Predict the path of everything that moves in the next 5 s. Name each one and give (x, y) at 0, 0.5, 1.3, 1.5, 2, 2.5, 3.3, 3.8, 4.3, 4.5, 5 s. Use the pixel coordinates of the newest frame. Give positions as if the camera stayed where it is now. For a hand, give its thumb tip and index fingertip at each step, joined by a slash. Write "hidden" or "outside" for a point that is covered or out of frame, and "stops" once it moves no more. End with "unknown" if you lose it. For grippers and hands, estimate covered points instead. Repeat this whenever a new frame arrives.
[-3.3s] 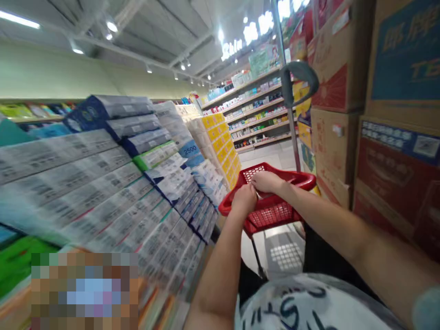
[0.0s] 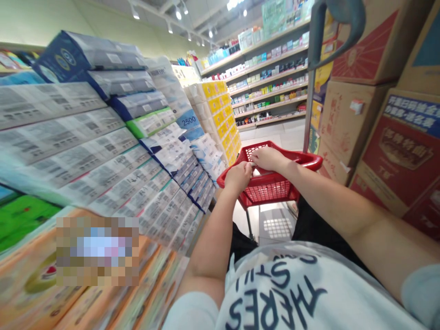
small white wiping cloth: (252, 165) (245, 157) (245, 165) (244, 164) (241, 167) (242, 167) (242, 169) stops
left hand: (249, 166)/(250, 169) (238, 155)/(244, 155) (239, 162)/(238, 166) (237, 165)/(237, 170) (232, 164)/(231, 169) (236, 165)/(234, 169) stops
right hand: (251, 158)/(255, 162) (245, 159)/(244, 156) (246, 164)/(245, 167) (243, 163)/(246, 167) (243, 167)/(244, 169) (244, 166)/(245, 169) (246, 170)/(242, 171) (246, 172)/(242, 174) stops

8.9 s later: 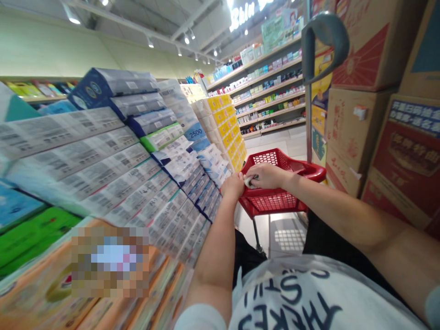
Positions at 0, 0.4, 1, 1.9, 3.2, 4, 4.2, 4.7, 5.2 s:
right hand: (252, 181)/(246, 183) (252, 181)/(247, 181) (252, 178)/(251, 179) stops

